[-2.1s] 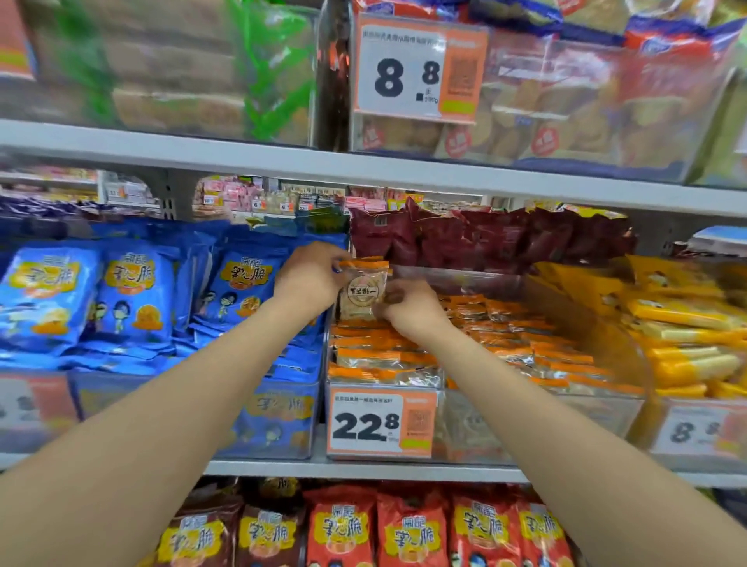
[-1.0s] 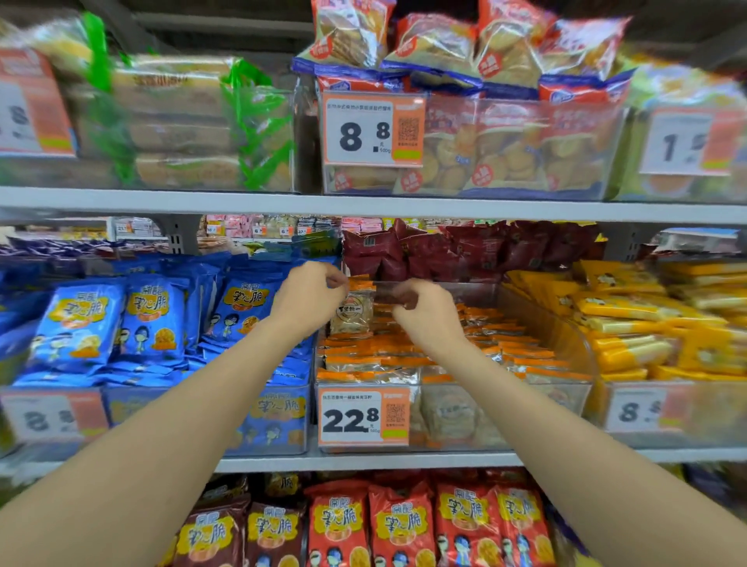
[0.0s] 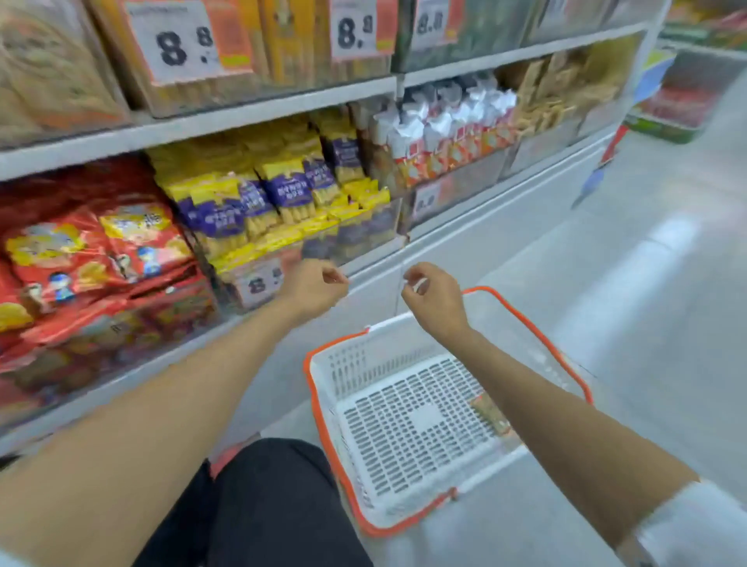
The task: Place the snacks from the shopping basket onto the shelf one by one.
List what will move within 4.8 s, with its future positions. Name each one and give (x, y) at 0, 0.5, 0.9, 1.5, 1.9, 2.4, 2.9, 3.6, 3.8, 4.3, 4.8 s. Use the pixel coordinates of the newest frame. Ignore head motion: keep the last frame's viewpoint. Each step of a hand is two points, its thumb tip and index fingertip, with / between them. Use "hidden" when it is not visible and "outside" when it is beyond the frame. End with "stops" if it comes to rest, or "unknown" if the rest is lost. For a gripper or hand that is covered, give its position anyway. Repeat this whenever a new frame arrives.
small beige snack packet with orange ends: (491, 414) (479, 399) (479, 399) (459, 407) (410, 396) (349, 343) (231, 228) hidden hidden outside outside
left hand: (340, 293)/(346, 294) (374, 400)/(375, 398) (360, 398)/(364, 394) (367, 400)/(370, 397) (363, 395)/(368, 392) (350, 322)/(350, 335) (241, 237)/(240, 218) outside outside outside outside
right hand: (407, 290)/(404, 282) (483, 422)/(484, 412) (482, 438)/(471, 402) (445, 428)/(451, 414) (419, 396)/(419, 408) (374, 353)/(357, 352) (266, 239)/(276, 244) outside outside outside outside

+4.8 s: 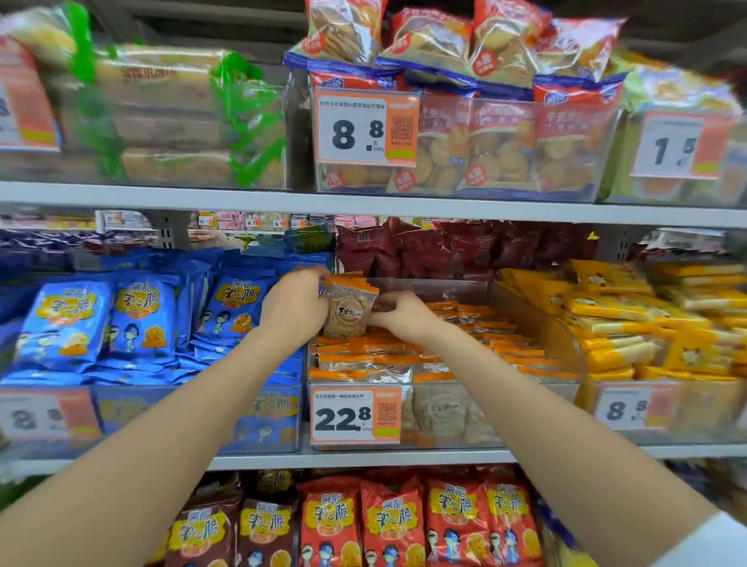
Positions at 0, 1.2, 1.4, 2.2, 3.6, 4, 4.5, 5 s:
left hand: (319, 294)/(327, 271) (354, 320)/(364, 292) (356, 321)/(364, 293) (443, 356)/(443, 357) (482, 372)/(473, 371) (468, 357)/(464, 359) (382, 372)/(382, 359) (390, 371)/(390, 371)
right hand: (360, 318)/(365, 313) (450, 368)/(455, 374) (451, 369)/(452, 374) (524, 365)/(528, 371) (551, 369)/(557, 357) (527, 371)/(521, 366) (427, 374)/(425, 371) (439, 381)/(433, 371)

